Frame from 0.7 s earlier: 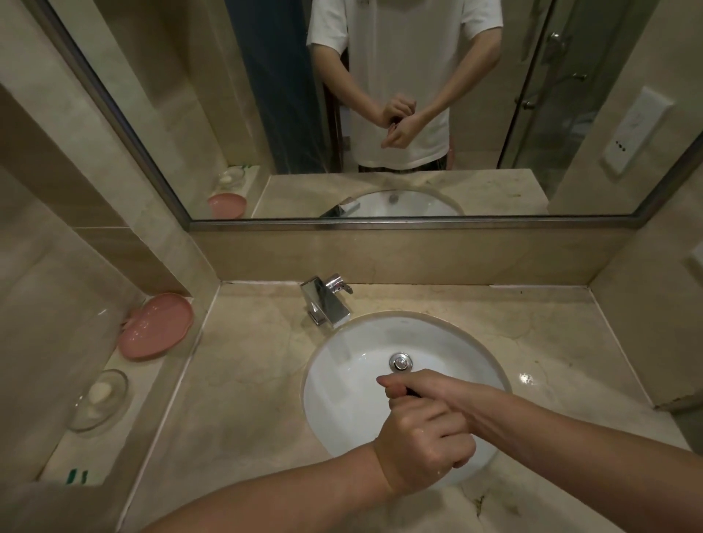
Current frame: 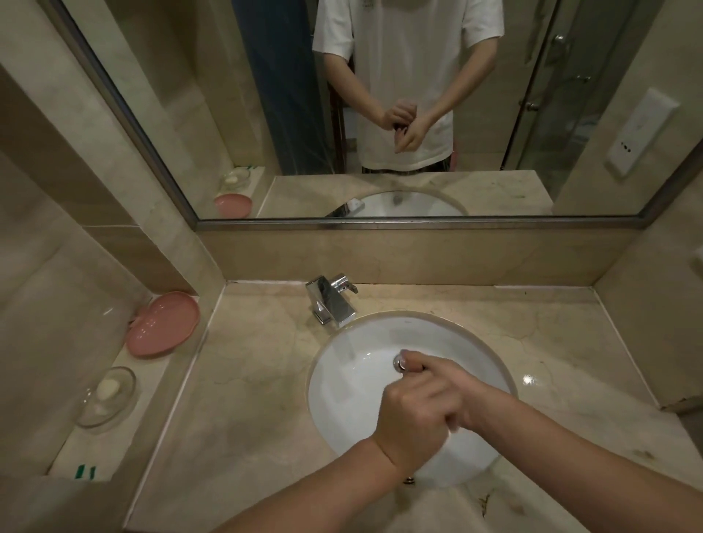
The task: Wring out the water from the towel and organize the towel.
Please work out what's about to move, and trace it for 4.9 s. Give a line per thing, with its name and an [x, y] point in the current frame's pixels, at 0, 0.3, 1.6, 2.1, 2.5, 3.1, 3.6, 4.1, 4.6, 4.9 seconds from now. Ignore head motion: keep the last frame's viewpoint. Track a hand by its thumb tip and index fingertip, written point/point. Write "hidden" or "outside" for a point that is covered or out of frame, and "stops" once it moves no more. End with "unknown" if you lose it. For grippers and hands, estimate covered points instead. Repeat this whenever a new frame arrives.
dark navy towel: hidden [430, 388] [436, 422] [459, 416] [465, 443] [462, 461] [399, 471] [334, 433] [295, 404] [319, 389]

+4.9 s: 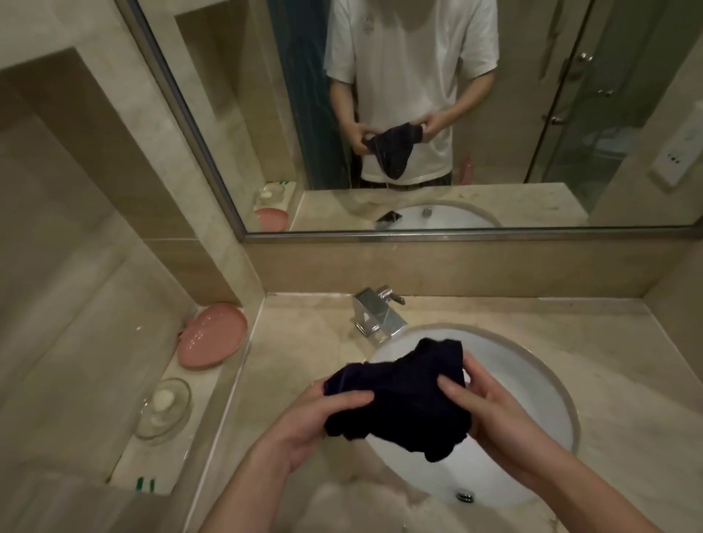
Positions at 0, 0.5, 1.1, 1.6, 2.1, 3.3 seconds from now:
dark navy towel: [404, 400] [390, 388] [399, 394] [372, 410] [376, 389] [445, 316]
left hand: [378, 398]/[379, 378] [363, 403]/[361, 373] [369, 414]/[368, 370] [375, 363]/[396, 343] [380, 321]/[395, 305] [408, 332]/[407, 321]
right hand: [437, 382]/[423, 348] [420, 382]/[412, 346] [428, 404]/[433, 371] [391, 384]/[376, 346] [383, 390]/[371, 336] [495, 314]/[470, 309]

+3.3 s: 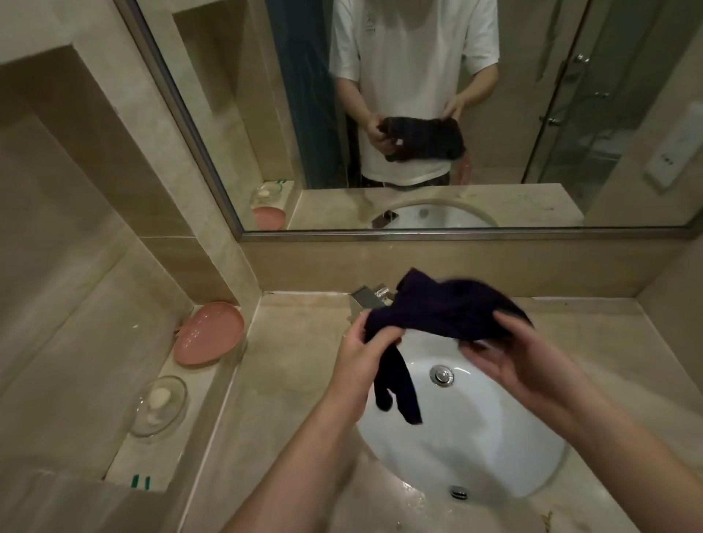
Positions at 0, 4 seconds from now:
dark navy towel: [439, 313] [508, 331]
left hand: [403, 329]/[402, 319] [469, 317]/[464, 297]
right hand: [489, 312]/[464, 307] [500, 299]/[488, 325]

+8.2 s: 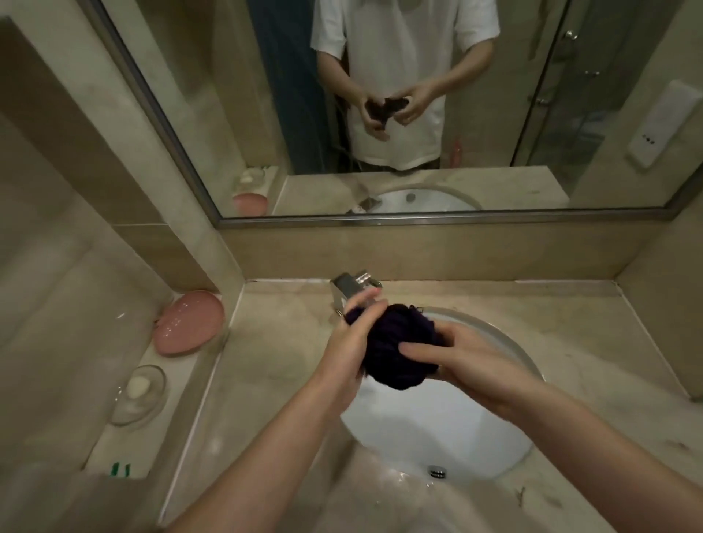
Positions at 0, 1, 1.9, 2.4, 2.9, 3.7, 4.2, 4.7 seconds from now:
dark navy towel: [397, 345] [378, 375] [357, 267] [427, 323] [453, 327] [441, 346] [436, 322] [436, 295]
left hand: [390, 306]/[393, 299] [360, 289]/[361, 259] [356, 198]/[354, 180] [409, 320]/[428, 350] [420, 300]/[434, 321] [379, 316]/[380, 297] [364, 291]/[361, 251] [355, 285]/[358, 245]
right hand: [407, 344]/[400, 328] [418, 336]/[424, 305] [381, 288]/[382, 284] [428, 253]/[401, 255] [445, 263]/[424, 246] [503, 319]/[517, 309] [521, 284]/[516, 232] [524, 266]/[513, 234]

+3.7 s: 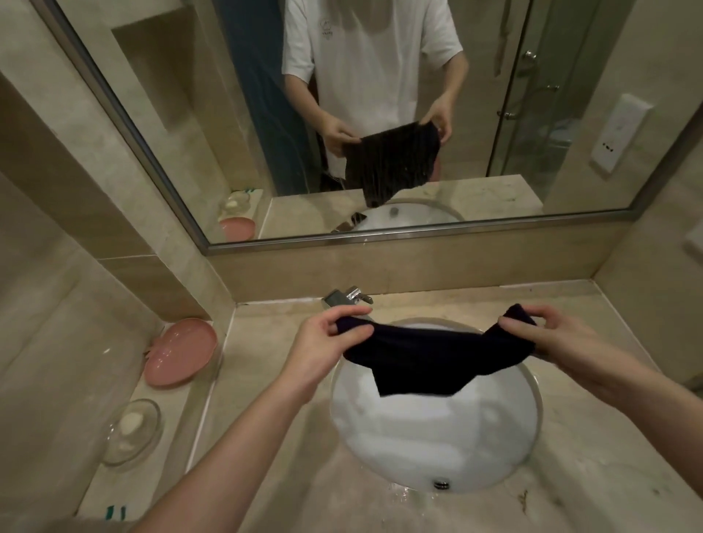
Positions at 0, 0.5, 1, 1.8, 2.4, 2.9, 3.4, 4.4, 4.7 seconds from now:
dark navy towel: [434, 356] [427, 333] [425, 307] [434, 355] [422, 346] [436, 410] [390, 385] [379, 398] [383, 370]
left hand: [372, 332]/[371, 313] [356, 308]/[351, 270] [347, 303]/[347, 264] [340, 326]/[340, 308] [304, 359]/[308, 347] [447, 404]/[436, 397] [393, 391]/[403, 367] [362, 395]/[370, 360] [339, 379]/[345, 357]
right hand: [489, 326]/[502, 315] [503, 291]/[494, 243] [505, 274]/[491, 245] [498, 324]/[482, 297] [488, 293]/[488, 310] [419, 319]/[428, 324] [422, 385]/[401, 368] [418, 375]/[404, 355] [435, 366]/[429, 336]

